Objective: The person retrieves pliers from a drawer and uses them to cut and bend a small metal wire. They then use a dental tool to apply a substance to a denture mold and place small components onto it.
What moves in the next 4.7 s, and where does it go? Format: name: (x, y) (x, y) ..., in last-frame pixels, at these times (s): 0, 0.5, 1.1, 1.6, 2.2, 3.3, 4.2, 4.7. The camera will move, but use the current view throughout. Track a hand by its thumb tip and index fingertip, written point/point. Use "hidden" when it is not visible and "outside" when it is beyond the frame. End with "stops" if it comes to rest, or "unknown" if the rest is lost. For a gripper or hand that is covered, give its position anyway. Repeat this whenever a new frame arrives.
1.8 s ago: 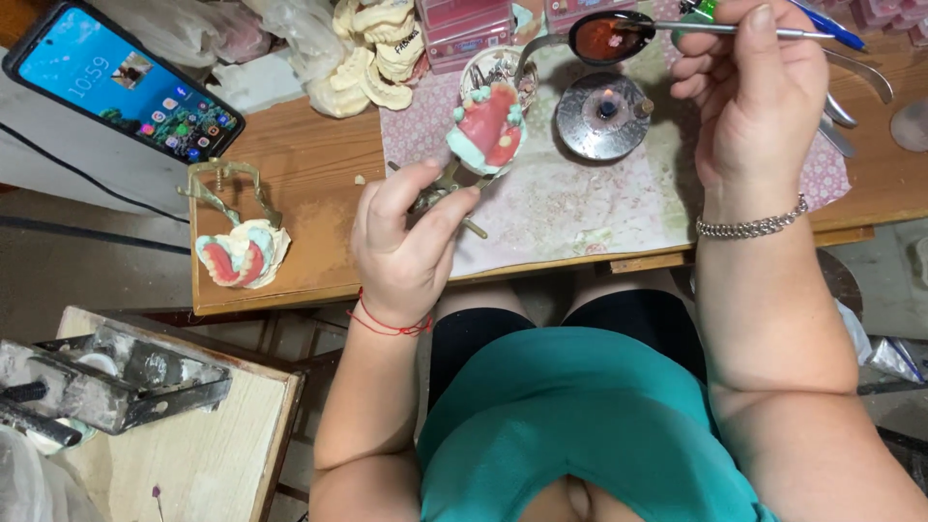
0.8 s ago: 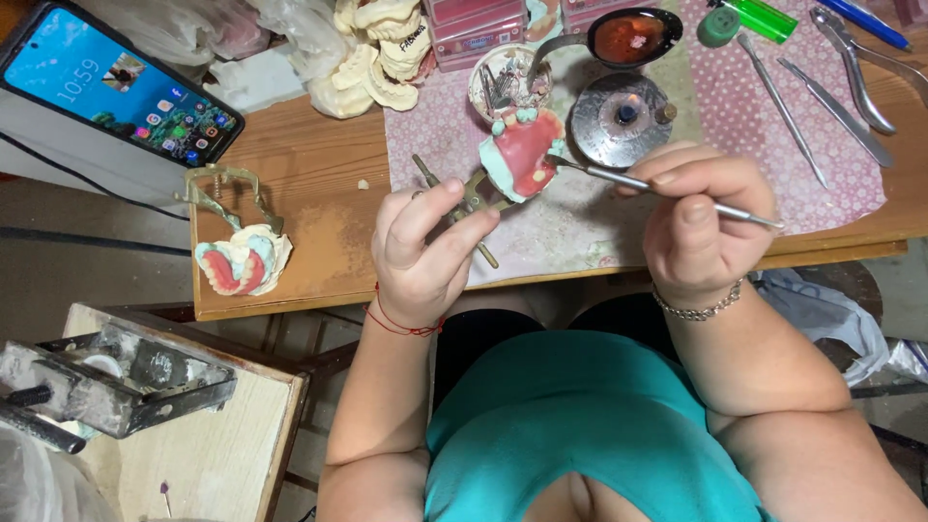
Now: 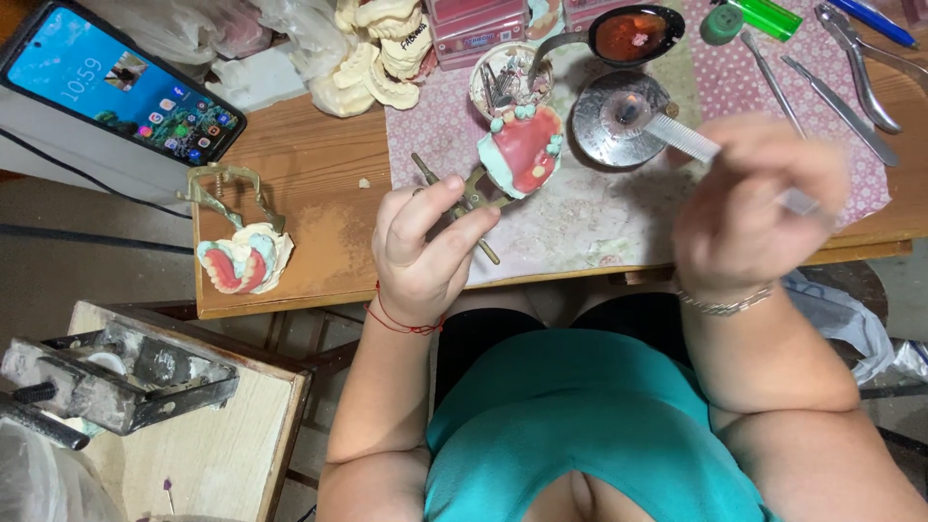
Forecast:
metal dental wax spatula: (725, 160) (748, 67) (650, 200) (647, 208) (652, 216) (648, 220) (636, 238) (651, 227)
right hand: (747, 167)/(730, 154) (779, 45)/(747, 52) (671, 219)/(645, 195) (660, 227)/(639, 204) (672, 232)/(647, 214) (663, 241)/(640, 217) (640, 262)/(614, 240) (658, 247)/(630, 227)

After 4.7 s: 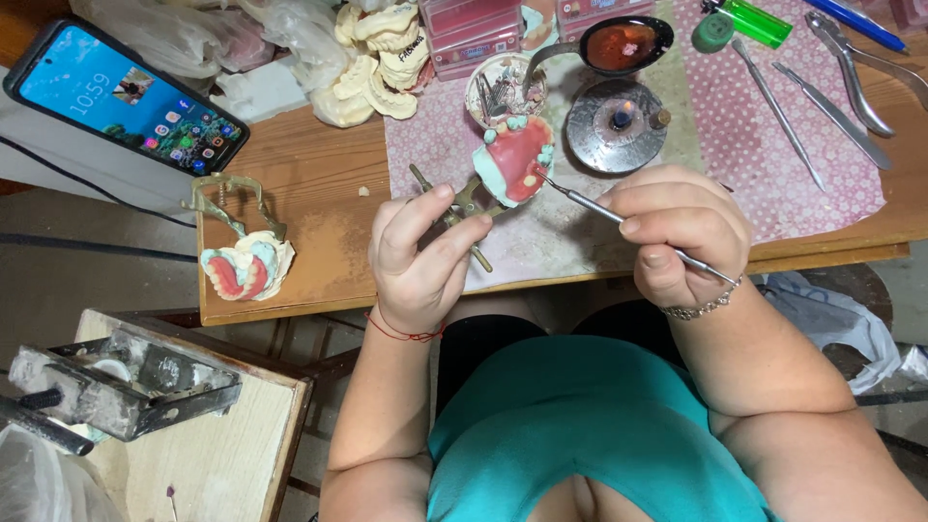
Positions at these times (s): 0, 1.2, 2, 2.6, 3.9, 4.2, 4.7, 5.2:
metal dental wax spatula: (641, 232) (631, 234) (738, 118) (691, 194) (633, 233) (636, 233) (642, 229) (647, 226)
right hand: (647, 252)/(621, 232) (643, 261)/(619, 241) (764, 90)/(735, 110) (694, 201)/(664, 187) (636, 259)/(610, 234) (640, 255)/(614, 234) (646, 246)/(622, 227) (658, 243)/(632, 223)

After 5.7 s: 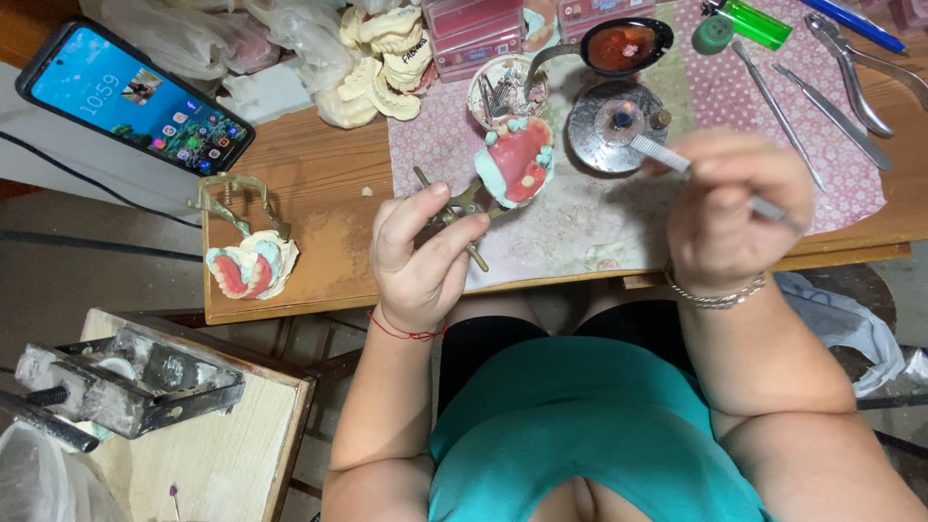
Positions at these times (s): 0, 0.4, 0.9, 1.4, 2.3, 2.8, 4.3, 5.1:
upper denture mold on brass articulator: (509, 171) (506, 170) (503, 170) (501, 163) (500, 162) (500, 160) (478, 179) (465, 213)
metal dental wax spatula: (708, 173) (759, 90) (795, 95) (733, 158) (713, 180) stops
left hand: (458, 227)/(484, 221) (456, 225)/(483, 221) (455, 227)/(481, 220) (457, 223)/(481, 216) (457, 216)/(476, 212) (458, 213)/(475, 212) (466, 238)/(471, 235) (520, 271)/(526, 260)
right hand: (721, 190)/(700, 172) (766, 73)/(754, 76) (786, 148)/(788, 83) (733, 159)/(727, 148) (594, 171)/(597, 142) (597, 172)/(598, 140) (738, 26)/(756, 47) (582, 213)/(591, 208)

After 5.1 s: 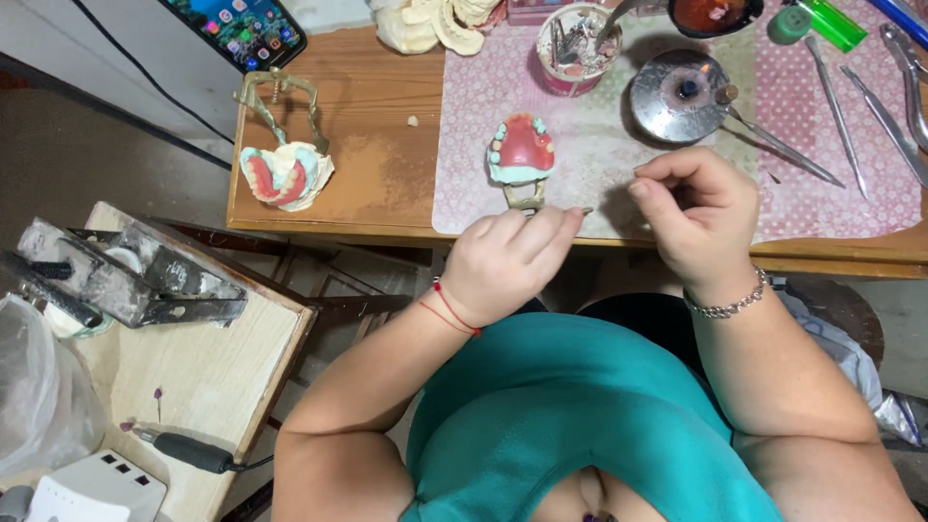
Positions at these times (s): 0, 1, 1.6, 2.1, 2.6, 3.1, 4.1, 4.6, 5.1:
small ivory artificial tooth: (412, 120) hidden (553, 220) (563, 243) (571, 251) (568, 243) (531, 236) (488, 239) (488, 274)
left hand: (568, 222)/(578, 212) (400, 127)/(407, 128) (552, 228)/(546, 213) (553, 237)/(562, 232) (568, 258)/(564, 249) (568, 251)/(562, 236) (546, 238)/(539, 227) (495, 239)/(489, 237) (496, 287)/(487, 283)
right hand: (636, 180)/(645, 177) (669, 176)/(677, 174) (575, 225)/(555, 216) (568, 235)/(556, 231) (578, 248)/(564, 254) (574, 243)/(567, 241) (682, 176)/(671, 181) outside unknown

